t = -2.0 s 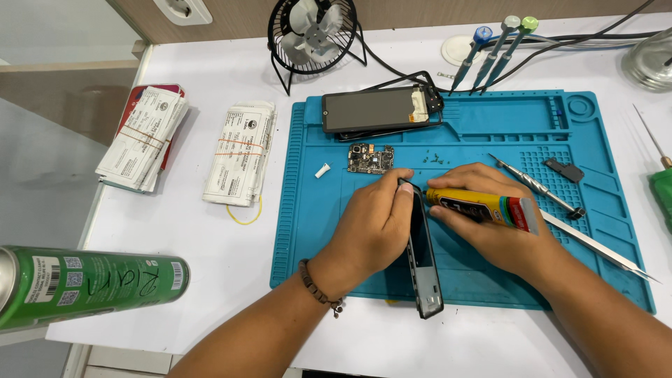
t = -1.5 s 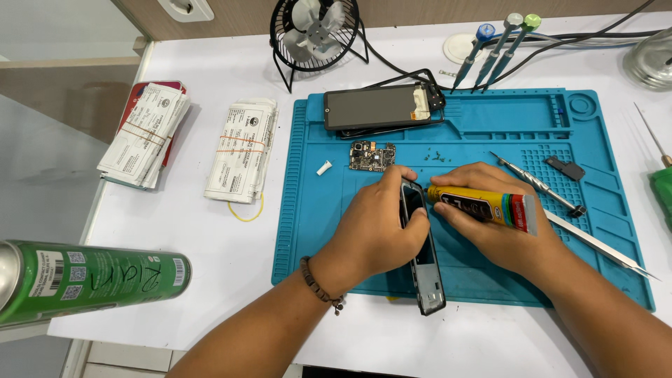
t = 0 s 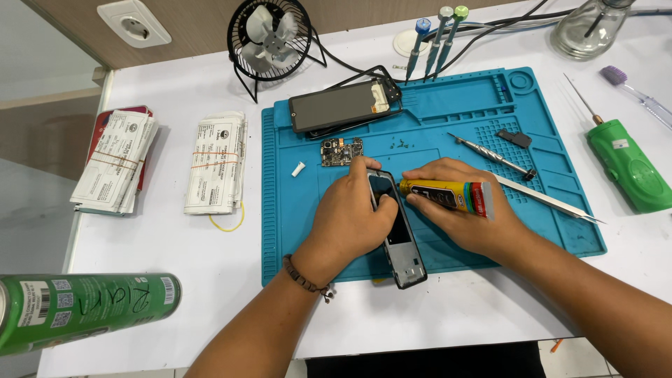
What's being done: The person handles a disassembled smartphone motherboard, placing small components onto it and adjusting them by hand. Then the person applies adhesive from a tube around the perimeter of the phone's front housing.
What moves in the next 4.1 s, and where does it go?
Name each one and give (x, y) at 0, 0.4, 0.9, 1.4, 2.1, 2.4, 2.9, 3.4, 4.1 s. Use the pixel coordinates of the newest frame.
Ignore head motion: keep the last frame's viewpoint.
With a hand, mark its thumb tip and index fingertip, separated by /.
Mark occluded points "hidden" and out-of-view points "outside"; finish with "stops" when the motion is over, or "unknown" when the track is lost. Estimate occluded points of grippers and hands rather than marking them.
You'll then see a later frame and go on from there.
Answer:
yellow T-7000 adhesive tube: (446, 195) (450, 203) (454, 211) (461, 225) (472, 250) (474, 259) (485, 279) (493, 296) (498, 304)
right hand: (410, 198)/(405, 173) (412, 204)/(406, 178) (415, 213)/(409, 186) (420, 226)/(414, 199) (430, 242)/(421, 219) (430, 260)/(423, 226) (440, 277)/(430, 241) (448, 293)/(436, 254) (449, 302)/(436, 264)

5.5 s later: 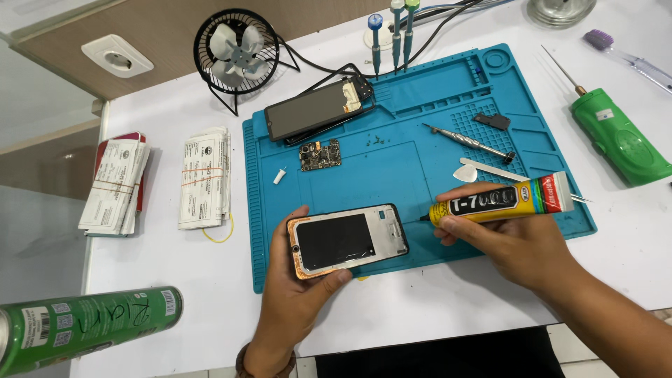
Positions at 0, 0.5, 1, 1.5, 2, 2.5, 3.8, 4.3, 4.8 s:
phone front housing frame: (348, 239) (346, 249) (346, 251) (347, 251) (348, 252) (348, 251) (353, 245) (357, 262) (361, 246)
yellow T-7000 adhesive tube: (499, 202) (458, 218) (454, 217) (453, 225) (461, 236) (471, 247) (594, 257) (582, 266) (545, 239)
left hand: (347, 273)/(304, 209) (357, 283)/(312, 232) (357, 282)/(312, 231) (359, 284)/(313, 232) (359, 283)/(315, 230) (358, 283)/(314, 230) (352, 289)/(312, 231) (342, 277)/(340, 232) (362, 266)/(344, 240)
right hand: (446, 223)/(440, 201) (410, 222)/(403, 197) (409, 222)/(402, 197) (408, 230)/(401, 203) (414, 238)/(407, 211) (423, 249)/(415, 222) (541, 247)/(552, 213) (505, 262)/(514, 226) (472, 242)/(474, 209)

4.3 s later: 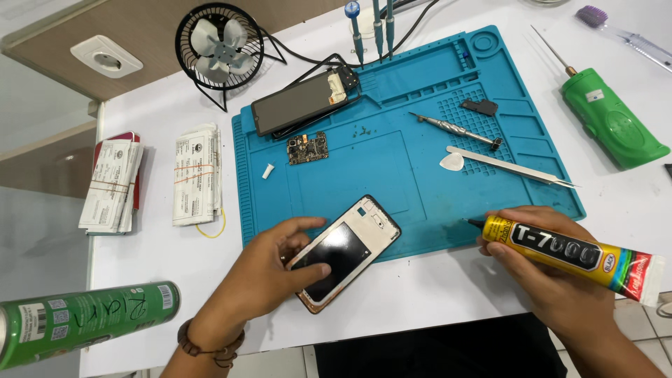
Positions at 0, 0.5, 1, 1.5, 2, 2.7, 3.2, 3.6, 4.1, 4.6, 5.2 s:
phone front housing frame: (344, 253) (348, 238) (356, 246) stops
yellow T-7000 adhesive tube: (567, 252) (527, 226) (446, 190) (443, 188) (414, 191) (404, 196) (404, 205) (410, 216) (420, 233) (436, 257) (451, 286)
left hand: (329, 268)/(328, 224) (349, 258)/(332, 232) (358, 251)/(329, 195) (357, 245)/(337, 201) (347, 240)/(327, 195) stops
right hand: (491, 249)/(500, 214) (455, 231)/(456, 197) (395, 211)/(389, 176) (395, 200)/(390, 177) (369, 205)/(365, 180) (361, 209)/(356, 183) (364, 217)/(356, 192) (370, 225)/(361, 202) (380, 239)/(370, 216) (390, 256)/(384, 233) (405, 279)/(394, 255)

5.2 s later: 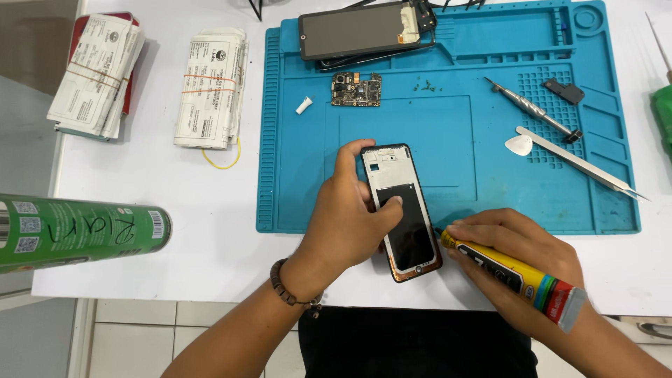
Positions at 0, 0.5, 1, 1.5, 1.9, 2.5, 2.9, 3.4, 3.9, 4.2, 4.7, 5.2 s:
phone front housing frame: (401, 212) (402, 211) (404, 211) (401, 192) (395, 134) (393, 132) (393, 134) (395, 136) (431, 173) (470, 184) (444, 180) (444, 180)
yellow T-7000 adhesive tube: (511, 274) (521, 298) (521, 314) (603, 243) (541, 171) (520, 167) (524, 168) (526, 172) outside outside (549, 37) (489, 88)
small white glue cap: (303, 105) (303, 105) (303, 105) (303, 105) (303, 105) (303, 105) (303, 105) (303, 105) (303, 105) (303, 105) (313, 89) (326, 67)
left hand: (397, 201)/(374, 146) (399, 199)/(375, 144) (402, 201)/(379, 143) (400, 185)/(378, 126) (394, 135)/(369, 75) (393, 140)/(368, 78) (390, 138)/(365, 79) (392, 137)/(365, 76) (429, 165)/(496, 119) (443, 189)/(508, 125) (365, 102)/(363, 69) (325, 75)/(318, 82)
right hand: (453, 256)/(448, 228) (466, 281)/(457, 247) (468, 300)/(453, 265) (521, 244)/(529, 200) (469, 198)/(508, 148) (453, 200)/(492, 159) (457, 200)/(496, 159) (459, 197)/(501, 161) outside outside (521, 52)/(580, 47) (462, 109)/(470, 54)

